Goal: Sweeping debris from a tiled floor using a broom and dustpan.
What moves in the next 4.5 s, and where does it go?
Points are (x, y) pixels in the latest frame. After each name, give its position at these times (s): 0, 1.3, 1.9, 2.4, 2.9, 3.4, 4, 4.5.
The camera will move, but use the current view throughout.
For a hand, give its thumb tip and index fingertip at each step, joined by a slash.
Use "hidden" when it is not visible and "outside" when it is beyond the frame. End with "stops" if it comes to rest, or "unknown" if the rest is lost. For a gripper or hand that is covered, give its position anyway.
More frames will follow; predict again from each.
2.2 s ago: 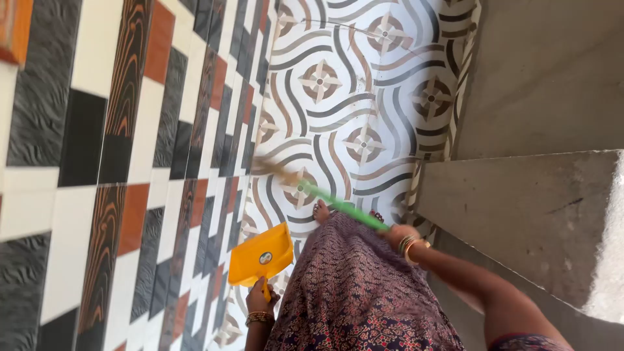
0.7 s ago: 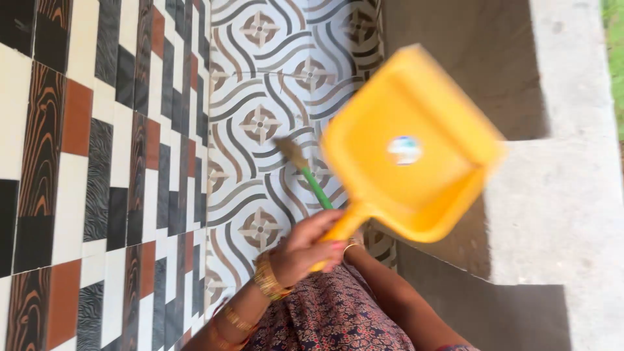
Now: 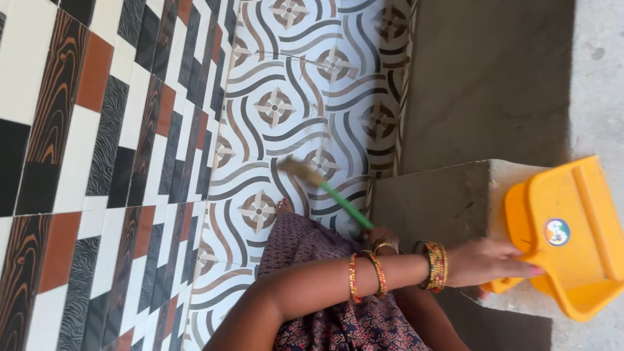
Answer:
grass broom with green handle: (330, 191) (342, 181) (300, 101) (328, 157) (350, 128) (346, 109) (330, 123) (341, 120)
yellow plastic dustpan: (564, 236) (516, 220) stops
left hand: (527, 273)/(522, 273) (189, 158)/(193, 162) (193, 144)/(198, 147) (183, 157)/(189, 160) (201, 145)/(207, 148) (243, 133)/(247, 138) (225, 65)/(228, 71) (194, 61)/(198, 66)
right hand: (367, 229)/(366, 230) (335, 237)/(341, 226) (293, 135)/(298, 125) (318, 170)/(320, 173) (332, 178)/(340, 169) (333, 144)/(331, 144) (307, 139)/(312, 139) (320, 168)/(326, 161)

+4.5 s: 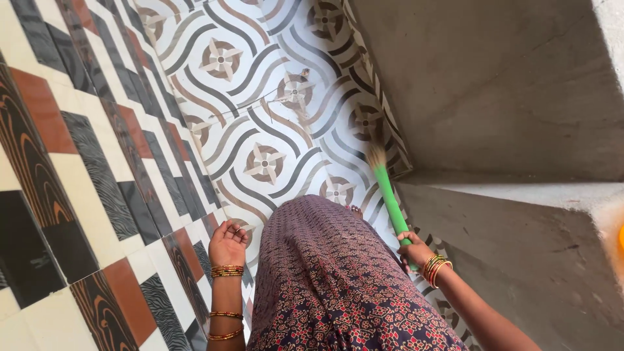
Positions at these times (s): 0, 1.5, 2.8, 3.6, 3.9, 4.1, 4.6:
grass broom with green handle: (386, 190) (286, 153) (288, 204) (277, 182) (265, 185) (235, 149) (265, 174)
left hand: (224, 223)/(229, 224) (214, 240)/(220, 240) (203, 244)/(209, 243) (235, 242)/(239, 239) (243, 257)/(247, 253) (250, 272)/(254, 268) (242, 275)/(246, 271)
right hand: (398, 252)/(398, 239) (321, 209)/(315, 191) (354, 196)/(347, 198) (341, 154)/(338, 157) (313, 153)/(309, 159) (295, 136)/(291, 141) (337, 157)/(336, 160)

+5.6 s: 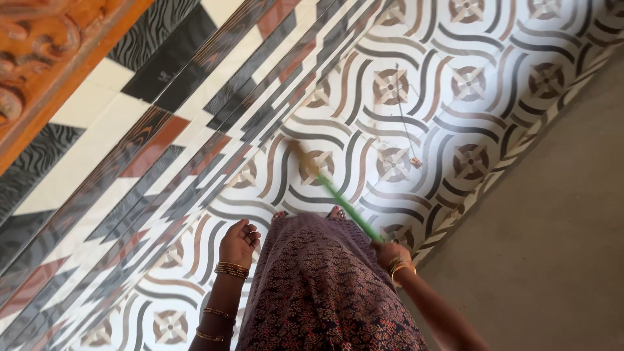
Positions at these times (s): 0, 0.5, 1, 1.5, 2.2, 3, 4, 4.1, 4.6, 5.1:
grass broom with green handle: (333, 191) (373, 160) (348, 203) (420, 168) (414, 224) (332, 226) (304, 208) (305, 191) (371, 108) (329, 154)
left hand: (243, 222)/(246, 224) (249, 219)/(252, 221) (259, 211)/(262, 213) (263, 209)/(267, 212) (272, 208)/(275, 211) (260, 219)/(264, 221) (242, 213)/(247, 215) (232, 210)/(236, 212) (228, 144)/(231, 149) (255, 49)/(258, 54)
right hand: (380, 247)/(374, 243) (408, 211)/(402, 207) (394, 267)/(389, 264) (431, 226)/(429, 225) (452, 285)/(446, 284) (390, 274)/(390, 275) (350, 233)/(343, 233) (358, 222)/(349, 217) (373, 183)/(368, 175) (354, 183)/(358, 184)

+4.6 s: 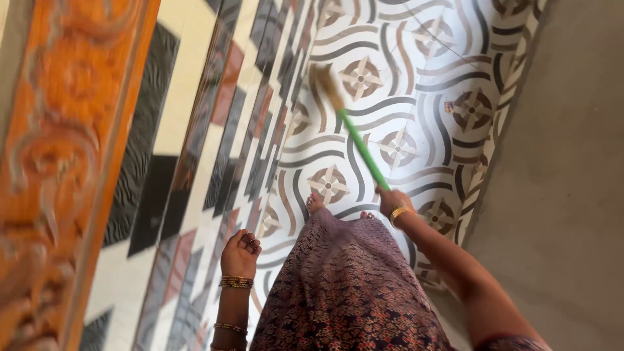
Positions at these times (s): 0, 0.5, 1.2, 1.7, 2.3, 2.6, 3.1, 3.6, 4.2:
grass broom with green handle: (351, 129) (333, 183) (369, 53) (389, 101) (369, 163) (381, 235) (378, 232) (363, 350) (391, 235)
left hand: (239, 232)/(244, 234) (222, 143)/(227, 145) (189, 132)/(191, 131) (193, 137)/(192, 130) (201, 169)/(204, 170) (214, 251)/(216, 256) (276, 221)/(275, 226) (288, 198)/(286, 202) (292, 194)/(289, 198)
right hand: (386, 198)/(378, 191) (369, 199)/(373, 198) (386, 128)/(383, 125) (440, 141)/(430, 139) (421, 216)/(407, 209) (414, 282)/(413, 281) (378, 319)/(375, 306) outside (347, 304)/(355, 289)

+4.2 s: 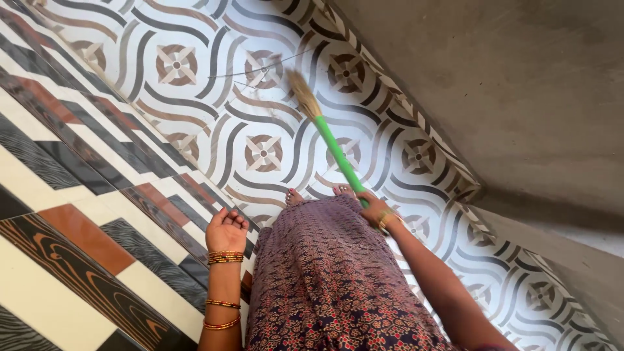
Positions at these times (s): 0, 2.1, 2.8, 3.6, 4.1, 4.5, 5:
grass broom with green handle: (328, 137) (373, 124) (440, 187) (368, 93) (272, 83) (341, 75) (341, 76)
left hand: (224, 209)/(227, 213) (269, 190)/(270, 195) (275, 162)/(276, 166) (227, 136)/(229, 141) (223, 142)/(226, 146) (217, 138)/(220, 143) (217, 157)/(221, 160)
right hand: (365, 212)/(357, 196) (366, 175)/(365, 167) (425, 179)/(427, 179) (397, 152)/(390, 137) (287, 124)/(282, 118) (379, 126)/(369, 114) (333, 75)/(334, 77)

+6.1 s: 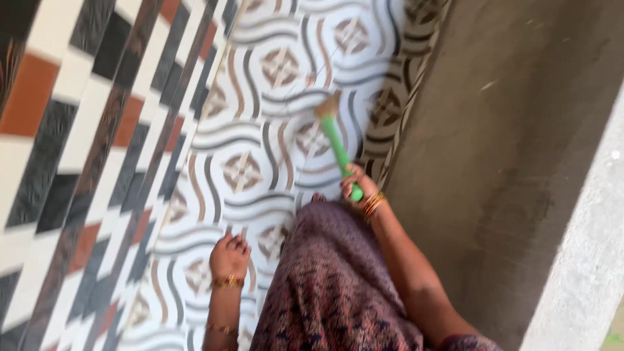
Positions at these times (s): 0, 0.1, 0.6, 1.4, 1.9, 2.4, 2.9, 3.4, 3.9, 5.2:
grass broom with green handle: (334, 141) (324, 164) (269, 342) (256, 322) (285, 288) (237, 325) (222, 302) outside outside (198, 254)
left hand: (230, 233)/(232, 236) (218, 279)/(220, 282) outside outside outside outside outside outside outside outside
right hand: (343, 179)/(343, 169) (329, 220)/(329, 206) (326, 343)/(320, 338) outside/(326, 342) (342, 318)/(337, 308) outside/(304, 344) (274, 328)/(272, 322) outside outside (249, 280)/(248, 274)

